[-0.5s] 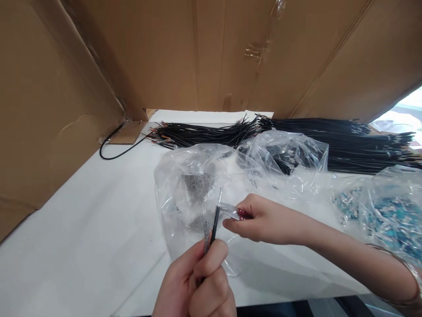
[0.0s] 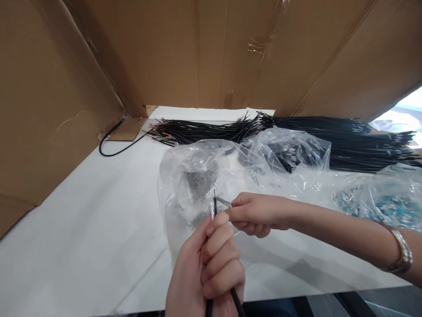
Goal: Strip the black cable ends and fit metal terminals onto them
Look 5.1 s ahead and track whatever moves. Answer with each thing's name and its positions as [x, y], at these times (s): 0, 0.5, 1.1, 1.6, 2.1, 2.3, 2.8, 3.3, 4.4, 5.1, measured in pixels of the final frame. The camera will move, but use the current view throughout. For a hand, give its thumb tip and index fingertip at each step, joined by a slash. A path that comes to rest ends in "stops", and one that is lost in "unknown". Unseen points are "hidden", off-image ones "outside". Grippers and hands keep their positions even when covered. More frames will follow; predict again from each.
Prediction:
black cable: [212, 255] [201, 278] [202, 296] [203, 289] [203, 292] [199, 293] [200, 284] [191, 281] [184, 281] [202, 259]
red-handled thread snips: [229, 204] [219, 200] [224, 203] [224, 204] [226, 201] [229, 202] [229, 203] [233, 197] [234, 202] [233, 198]
left hand: [214, 223]/[197, 245] [208, 221]/[190, 238] [210, 216]/[204, 238] [209, 216]/[209, 238] [214, 217]/[219, 242] [216, 220]/[223, 243] [215, 218]/[223, 235] [212, 214]/[226, 225] [211, 215]/[230, 222] [218, 215]/[235, 225]
right hand: [222, 222]/[246, 220] [218, 219]/[232, 214] [220, 223]/[240, 214] [219, 224]/[239, 216] [225, 219]/[241, 216] [229, 217]/[244, 216] [229, 215]/[243, 218] [232, 210]/[245, 211] [228, 214]/[244, 215] [234, 213]/[248, 212]

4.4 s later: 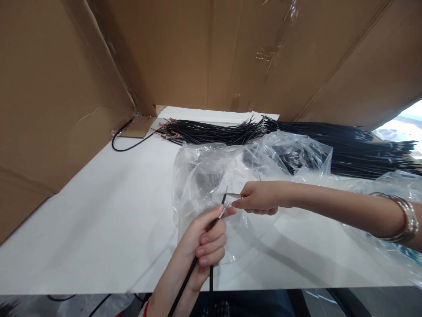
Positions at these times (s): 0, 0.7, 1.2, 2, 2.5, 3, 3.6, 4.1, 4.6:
black cable: [196, 260] [212, 242] [221, 207] [225, 219] [224, 214] [220, 212] [221, 216] [218, 212] [225, 215]
red-handled thread snips: [239, 196] [239, 192] [236, 196] [239, 206] [240, 200] [239, 200] [236, 206] [236, 196] [243, 210]
left hand: [219, 206]/[237, 211] [227, 205]/[241, 215] [226, 211]/[235, 222] [224, 227]/[224, 251] [221, 226]/[224, 248] [210, 230]/[216, 237] [212, 232]/[217, 241] [208, 230]/[214, 238] [210, 235]/[217, 218]
right hand: [234, 208]/[249, 208] [240, 206]/[253, 205] [230, 212]/[250, 209] [237, 212]/[254, 215] [240, 212]/[253, 213] [237, 215]/[253, 211] [235, 218]/[250, 218] [239, 209]/[250, 209] [245, 223]/[262, 216]

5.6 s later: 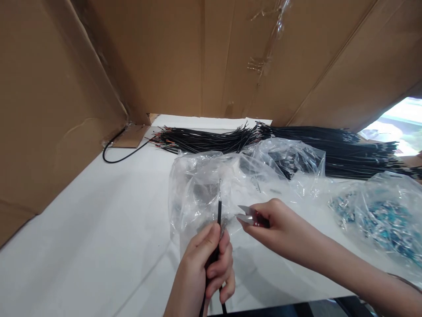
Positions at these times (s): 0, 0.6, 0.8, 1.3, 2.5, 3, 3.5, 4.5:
black cable: [216, 247] [227, 214] [226, 214] [222, 245] outside hidden hidden hidden
red-handled thread snips: [254, 217] [244, 207] [242, 204] [239, 206] [273, 263] outside hidden hidden
left hand: [220, 222]/[226, 253] [231, 222]/[227, 254] [231, 220]/[228, 249] [227, 218]/[237, 231] [267, 248]/[243, 257] unknown
right hand: [246, 228]/[264, 234] [240, 214]/[259, 220] [231, 211]/[257, 217] [232, 213]/[254, 223] [283, 263]/[278, 278] unknown

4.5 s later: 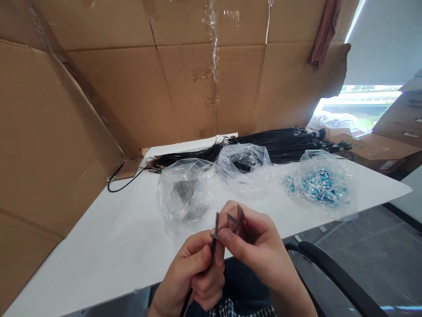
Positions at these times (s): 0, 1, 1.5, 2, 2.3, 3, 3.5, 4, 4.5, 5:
black cable: [213, 247] [210, 232] [184, 259] [177, 261] [177, 258] [177, 257] [179, 257] [182, 257] [183, 246] [184, 224]
red-handled thread snips: [238, 225] [235, 210] [208, 197] [204, 204] [201, 205] [199, 205] [201, 205] [203, 204] [203, 200] [199, 203]
left hand: [206, 246]/[216, 267] [207, 222]/[216, 235] [194, 211]/[194, 225] [190, 210]/[190, 225] [190, 210]/[189, 222] [190, 212]/[186, 222] [192, 211]/[192, 220] [193, 212]/[196, 217] [192, 211]/[200, 214] [190, 214]/[196, 226]
right hand: [213, 235]/[227, 245] [213, 215]/[216, 218] [208, 203]/[199, 197] [202, 208]/[203, 211] [199, 209]/[205, 217] [197, 209]/[202, 215] [198, 210]/[205, 214] [202, 211]/[215, 212] [202, 206]/[215, 208] [198, 209]/[210, 213]

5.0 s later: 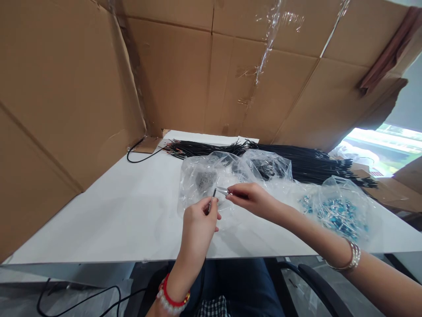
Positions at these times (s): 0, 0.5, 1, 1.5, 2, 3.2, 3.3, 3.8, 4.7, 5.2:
black cable: [210, 208] [208, 208] [212, 199] [217, 198] [217, 200] [235, 214] [235, 214] [235, 213] [240, 231] [232, 218]
red-handled thread snips: [228, 192] [227, 194] [229, 194] [228, 195] [227, 197] [270, 215] [273, 217] [268, 213] [261, 199] [279, 184]
blue and silver foil strip: hidden hidden hidden hidden hidden hidden hidden hidden [244, 197] [245, 187]
left hand: [218, 200]/[221, 213] [214, 202]/[217, 215] [212, 204]/[217, 199] [214, 206]/[220, 202] [216, 206]/[221, 208] [235, 212]/[244, 225] [235, 213]/[245, 223] [237, 212]/[246, 225] [240, 221]/[235, 248] [241, 212]/[243, 230]
right hand: [227, 197]/[237, 205] [225, 197]/[237, 204] [225, 200]/[236, 208] [228, 200]/[236, 204] [228, 201]/[236, 206] [262, 226]/[270, 239] [262, 229]/[270, 239] [259, 219]/[264, 230] [268, 205]/[263, 211] [245, 196]/[265, 194]

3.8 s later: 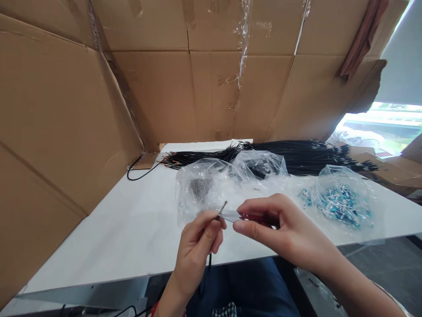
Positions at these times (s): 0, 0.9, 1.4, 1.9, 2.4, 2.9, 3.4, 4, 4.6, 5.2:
black cable: [216, 220] [218, 237] [215, 224] [221, 213] [220, 231] [221, 231] [207, 228] [203, 226] [172, 230] [204, 217]
red-handled thread snips: [242, 217] [238, 204] [251, 188] [253, 187] [246, 185] [241, 184] [248, 193] [251, 192] [307, 172] [387, 190]
blue and silver foil strip: hidden [221, 205] [224, 194] [227, 192] [228, 197] [222, 197] [223, 196] [224, 199] [276, 175] [366, 184]
left hand: [217, 219]/[227, 230] [216, 228]/[215, 253] [223, 218]/[227, 235] [225, 213]/[228, 232] [222, 222]/[218, 237] [224, 216]/[226, 235] [213, 220]/[213, 213] [211, 218]/[210, 212] [186, 205]/[191, 220] unknown
right hand: [231, 224]/[240, 233] [241, 209]/[242, 215] [220, 204]/[242, 199] [223, 196]/[245, 195] [227, 203]/[243, 195] [225, 192]/[234, 195] [216, 201]/[231, 199] [222, 200]/[244, 203] [277, 176]/[298, 179] [385, 181]/[378, 187]

